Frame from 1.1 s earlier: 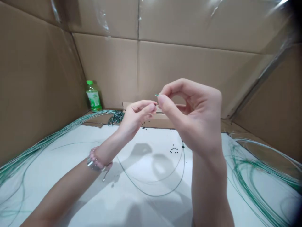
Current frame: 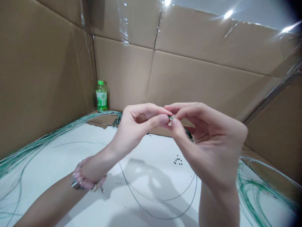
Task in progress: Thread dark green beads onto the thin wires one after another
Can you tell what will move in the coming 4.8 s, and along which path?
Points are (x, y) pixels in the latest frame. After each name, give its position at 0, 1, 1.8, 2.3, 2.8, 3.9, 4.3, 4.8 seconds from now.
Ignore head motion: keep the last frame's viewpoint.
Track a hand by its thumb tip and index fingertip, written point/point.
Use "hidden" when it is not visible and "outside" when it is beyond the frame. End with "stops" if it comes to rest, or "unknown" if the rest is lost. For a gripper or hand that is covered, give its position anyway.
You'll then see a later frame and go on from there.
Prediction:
pair of thin green and white wires with beads: (170, 218) (165, 209) (159, 214) (197, 214) (213, 224) (171, 217) (176, 220) (172, 214)
dark green bead: (170, 117) (168, 114) (169, 120) (199, 117) (246, 112) (211, 108) (200, 106) (195, 103)
left hand: (170, 117)/(175, 117) (167, 113)/(173, 112) (165, 111)/(164, 115) (176, 131)/(176, 131) (181, 153)/(176, 152) (195, 118)/(192, 120) (196, 118)/(197, 112) (188, 112)/(188, 118)
right hand: (171, 124)/(172, 125) (170, 120)/(167, 119) (164, 123)/(167, 119) (200, 109)/(205, 113) (247, 98)/(249, 106) (190, 112)/(193, 113) (202, 104)/(202, 107) (195, 103)/(197, 104)

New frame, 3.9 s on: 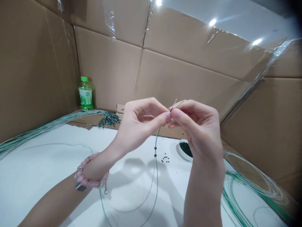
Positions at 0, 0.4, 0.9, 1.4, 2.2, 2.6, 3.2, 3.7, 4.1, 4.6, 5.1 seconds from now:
pair of thin green and white wires with beads: (146, 220) (150, 222) (147, 218) (141, 218) (142, 217) (141, 217) (142, 218) (142, 214) stops
dark green bead: (189, 108) (179, 107) (175, 103) (172, 106) (174, 107) (168, 110) (167, 106) (170, 104) (171, 105) stops
left hand: (175, 117)/(173, 120) (177, 118)/(177, 112) (169, 112)/(168, 118) (164, 114)/(166, 121) (164, 113)/(165, 120) (165, 114)/(165, 119) (167, 109)/(167, 115) (164, 115)/(164, 122) (164, 115)/(164, 122) (164, 115)/(165, 122) (166, 113)/(165, 121)
right hand: (171, 112)/(173, 113) (181, 104)/(181, 107) (175, 103)/(176, 105) (174, 106)/(173, 106) (180, 105)/(172, 106) (175, 104)/(172, 105) (168, 108)/(167, 106) (170, 104)/(169, 103) (172, 106)/(170, 105) stops

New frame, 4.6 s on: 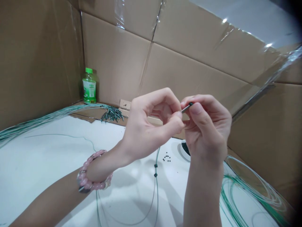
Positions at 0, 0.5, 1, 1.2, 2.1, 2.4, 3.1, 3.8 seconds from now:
pair of thin green and white wires with beads: (156, 220) (156, 219) (156, 218) (156, 218) (158, 225) (147, 208) (169, 204) (171, 209)
left hand: (179, 114)/(181, 121) (182, 112)/(182, 120) (183, 112)/(183, 121) (183, 112)/(184, 121) (202, 114)/(190, 115) (188, 104)/(188, 112) (189, 117)/(187, 112) (185, 117)/(183, 118)
right hand: (190, 104)/(191, 102) (190, 105)/(193, 104) (192, 104)/(191, 103) (192, 104)/(191, 103) (190, 103)/(193, 105) (184, 105)/(187, 107) (190, 110)/(193, 115) (183, 120)/(185, 121)

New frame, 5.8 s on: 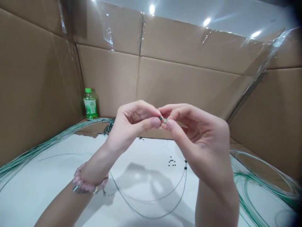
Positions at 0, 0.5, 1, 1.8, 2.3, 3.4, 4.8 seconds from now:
pair of thin green and white wires with beads: (158, 217) (155, 217) (155, 216) (154, 211) (153, 221) (156, 221) (184, 216)
left hand: (162, 121)/(161, 117) (169, 116)/(159, 115) (164, 119)/(161, 114) (161, 114)/(163, 113) (160, 115)/(161, 111) (163, 119)/(165, 114) unknown
right hand: (168, 122)/(166, 128) (164, 121)/(163, 121) (164, 125)/(165, 124) (166, 119)/(162, 122) (164, 117)/(163, 120) (172, 120)/(167, 124) (178, 112)/(183, 123)

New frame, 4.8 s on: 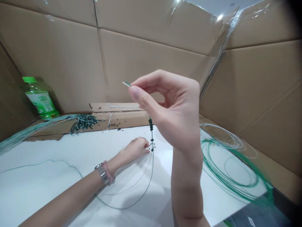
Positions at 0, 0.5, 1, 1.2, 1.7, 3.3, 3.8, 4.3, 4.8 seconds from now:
pair of thin green and white wires with beads: (130, 206) (124, 207) (112, 203) (107, 207) hidden hidden hidden hidden hidden
dark green bead: hidden hidden hidden (117, 94) (106, 96) (190, 70) (205, 67) (178, 76) hidden
right hand: (129, 88)/(134, 100) (128, 90)/(129, 99) (137, 92)/(132, 95) (131, 97)/(128, 99) (118, 111)/(112, 105) (190, 78)/(189, 71) (201, 75)/(202, 65) (175, 83)/(171, 76) (104, 118)/(93, 116)

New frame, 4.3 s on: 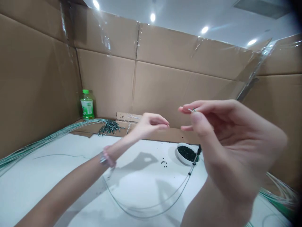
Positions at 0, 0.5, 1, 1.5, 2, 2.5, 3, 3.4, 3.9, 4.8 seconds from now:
pair of thin green and white wires with beads: (153, 216) (130, 225) (127, 219) (115, 219) (106, 218) (105, 221) (107, 223) (106, 225) (106, 222) (131, 219)
right hand: (192, 114)/(189, 110) (135, 130)/(131, 128) (134, 132)/(129, 131) (130, 129)/(125, 126) (135, 122)/(128, 124) (136, 122)/(128, 124) (136, 124)/(129, 126) (135, 125)/(127, 126) (134, 122)/(128, 118) (152, 116)/(150, 121)

